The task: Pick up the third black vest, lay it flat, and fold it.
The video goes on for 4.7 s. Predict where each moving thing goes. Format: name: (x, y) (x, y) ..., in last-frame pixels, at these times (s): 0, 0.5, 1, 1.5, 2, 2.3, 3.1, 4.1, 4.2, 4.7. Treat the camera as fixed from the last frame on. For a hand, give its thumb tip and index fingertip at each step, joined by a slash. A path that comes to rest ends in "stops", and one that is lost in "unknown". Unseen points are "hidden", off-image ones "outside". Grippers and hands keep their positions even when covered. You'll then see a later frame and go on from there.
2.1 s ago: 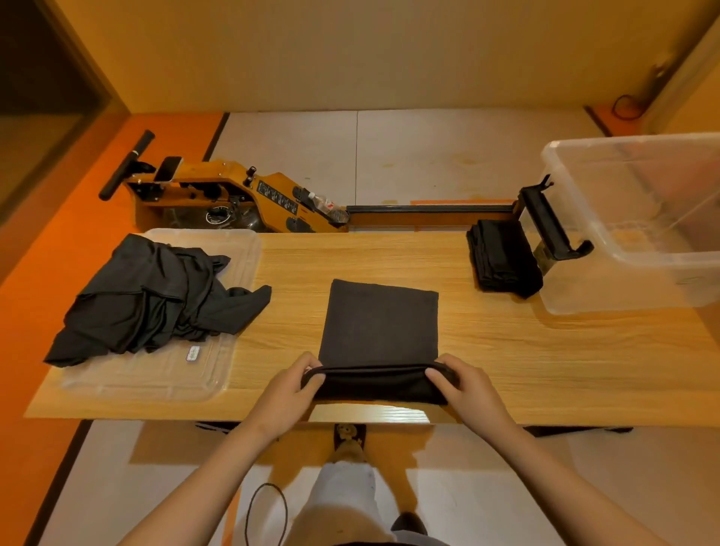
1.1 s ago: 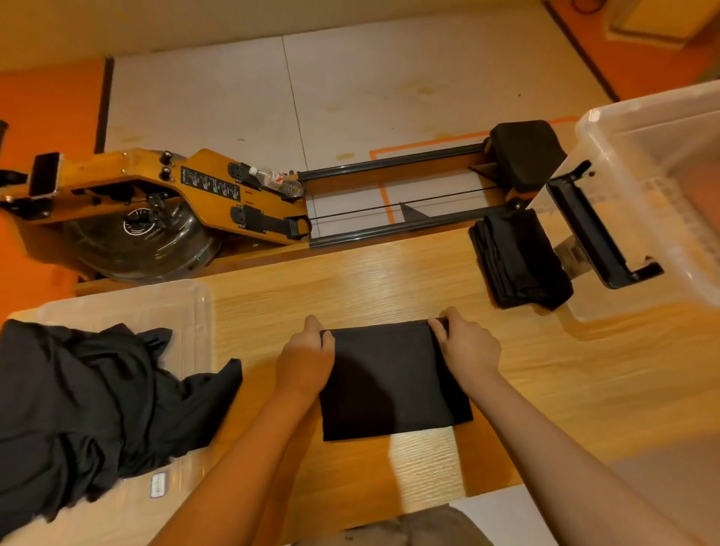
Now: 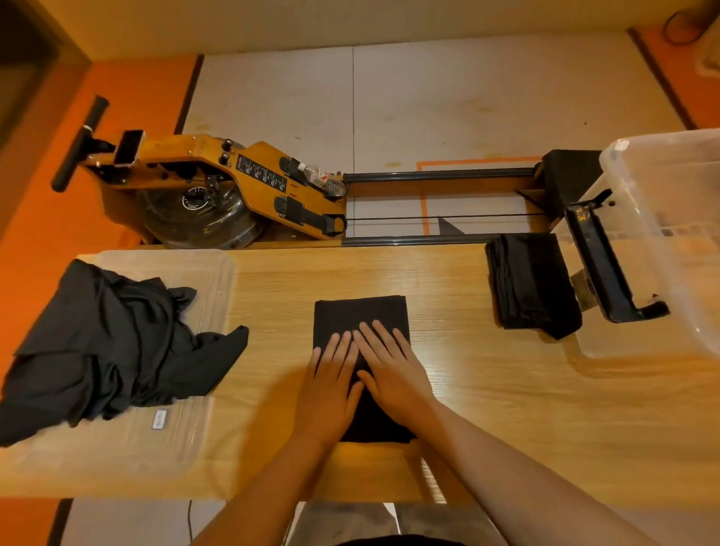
black vest: (362, 362) (362, 370) (364, 372) (361, 355) (362, 368) (361, 369) (359, 369) (445, 340) (455, 339) (535, 273)
left hand: (358, 379)/(350, 343) (322, 330)/(306, 305) (332, 321)/(330, 311) (320, 323)/(325, 320) (319, 398)/(327, 390) (323, 386)/(326, 380) (341, 355)/(339, 325) (418, 295)/(417, 294) (435, 297)/(430, 289) (534, 226)/(536, 215)
right hand: (362, 369)/(360, 335) (390, 326)/(399, 296) (389, 307)/(390, 294) (402, 331)/(395, 319) (403, 403)/(396, 388) (392, 385)/(396, 380) (379, 352)/(381, 327) (485, 335)/(487, 324) (494, 339)/(499, 328) (551, 298)/(575, 294)

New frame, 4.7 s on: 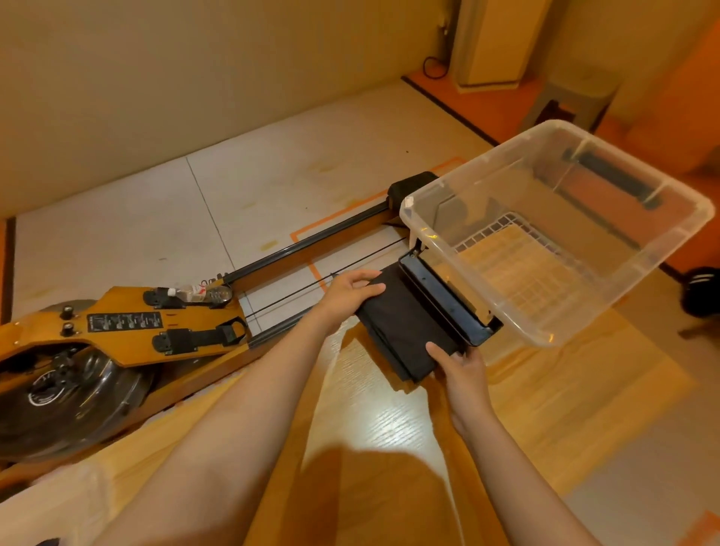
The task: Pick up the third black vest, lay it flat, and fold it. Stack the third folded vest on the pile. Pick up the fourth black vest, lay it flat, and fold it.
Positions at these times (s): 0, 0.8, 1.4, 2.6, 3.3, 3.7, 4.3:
black vest: (407, 322) (418, 323) (421, 330) (415, 310) stops
black vest: outside outside outside outside outside outside (239, 483)
left hand: (385, 284)/(383, 273) (390, 292)/(383, 274) (408, 325)/(412, 290) outside outside outside (185, 537)/(174, 507)
right hand: (426, 344)/(445, 325) (435, 349)/(452, 345) (403, 370)/(414, 335) outside outside (108, 536)/outside (366, 405)/(371, 401)

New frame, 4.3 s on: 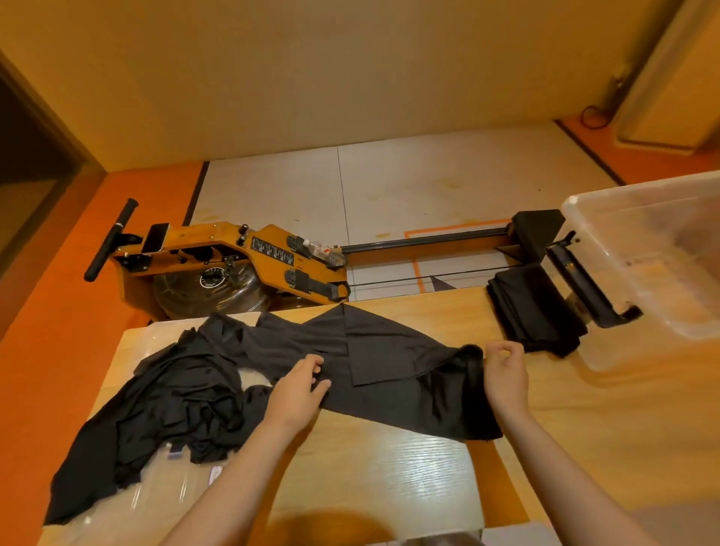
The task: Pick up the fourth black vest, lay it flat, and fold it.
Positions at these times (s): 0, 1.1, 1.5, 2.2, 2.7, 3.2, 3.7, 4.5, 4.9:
black vest: (366, 366) (390, 332) (379, 285) (385, 129) (410, 102) (443, 191) (438, 351) (454, 504) (456, 545)
left hand: (328, 378)/(324, 358) (305, 268)/(309, 261) (262, 226)/(268, 213) (205, 2)/(210, 0) outside (228, 94)/(237, 96) (259, 349)/(269, 340) outside outside
right hand: (490, 342)/(491, 345) (490, 297)/(489, 298) (494, 213)/(510, 226) outside outside (581, 10)/(571, 26) (577, 286)/(565, 290) outside outside

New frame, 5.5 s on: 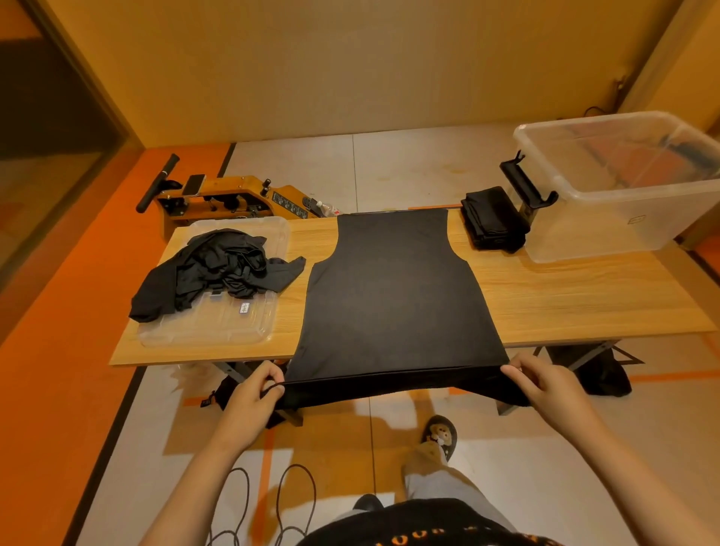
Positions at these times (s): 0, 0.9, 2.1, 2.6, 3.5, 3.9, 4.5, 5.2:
black vest: (396, 310) (396, 305) (403, 270) (400, 277) (385, 141) (388, 42) (387, 128) (392, 267)
left hand: (281, 387)/(284, 389) (286, 346)/(289, 349) (412, 331)/(420, 329) (381, 317)/(389, 310) (264, 95)/(263, 94) outside (256, 119)/(257, 109) (273, 325)/(276, 320)
right hand: (502, 372)/(509, 384) (507, 334)/(513, 351) (440, 308)/(435, 319) (450, 277)/(450, 267) (480, 47)/(480, 52) outside (530, 67)/(519, 75) (526, 289)/(517, 298)

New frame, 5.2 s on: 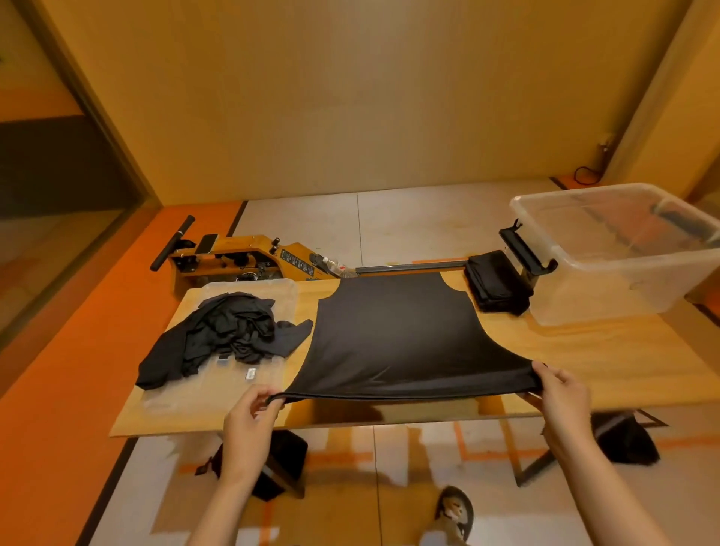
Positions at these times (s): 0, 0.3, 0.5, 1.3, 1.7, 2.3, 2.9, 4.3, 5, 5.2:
black vest: (399, 340) (401, 364) (401, 367) (396, 333) (393, 352) (399, 372) (404, 320) (398, 327) (397, 344) (396, 356)
left hand: (280, 400)/(284, 395) (284, 435)/(287, 431) (282, 432)/(287, 428) (276, 356)/(282, 358) (270, 382)/(276, 376) (270, 392)/(273, 387) (309, 272)/(309, 275) (364, 352)/(350, 345) (352, 426)/(335, 385) (299, 455)/(329, 398)
right hand: (535, 364)/(527, 373) (542, 403)/(541, 397) (540, 410)/(533, 399) (538, 338)/(529, 343) (536, 362)/(530, 367) (536, 384)/(530, 391) (489, 265)/(489, 278) (426, 348)/(431, 338) (437, 413)/(455, 381) (473, 449)/(457, 393)

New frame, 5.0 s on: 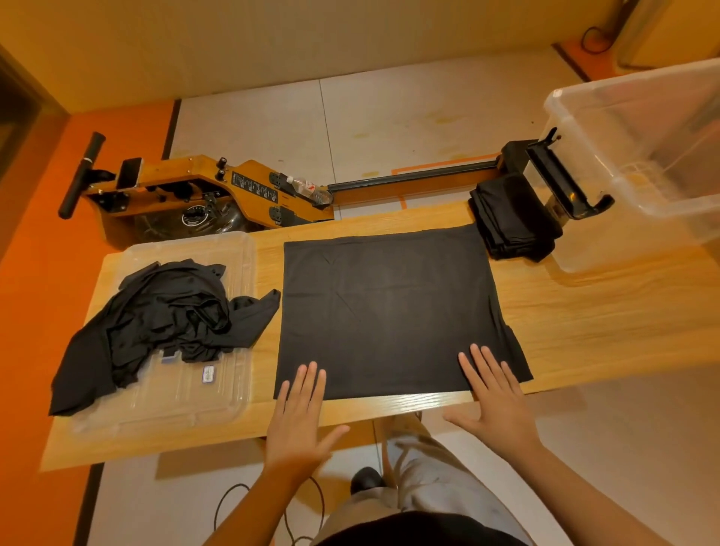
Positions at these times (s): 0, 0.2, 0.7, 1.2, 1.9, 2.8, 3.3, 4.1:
black vest: (391, 315) (390, 328) (387, 338) (385, 321) (356, 266) (411, 299) (407, 309) (400, 333)
left hand: (345, 422)/(319, 372) (286, 456)/(313, 388) (291, 451)/(312, 413) (262, 349)/(267, 340) (220, 57)/(228, 57) (391, 359)/(376, 344) (361, 442)/(361, 377) (323, 425)/(337, 400)
right hand: (446, 401)/(464, 354) (484, 426)/(467, 368) (496, 411)/(479, 380) (519, 316)/(509, 317) (509, 249)/(485, 266) (450, 349)/(451, 326) (466, 429)/(446, 352) (498, 408)/(486, 396)

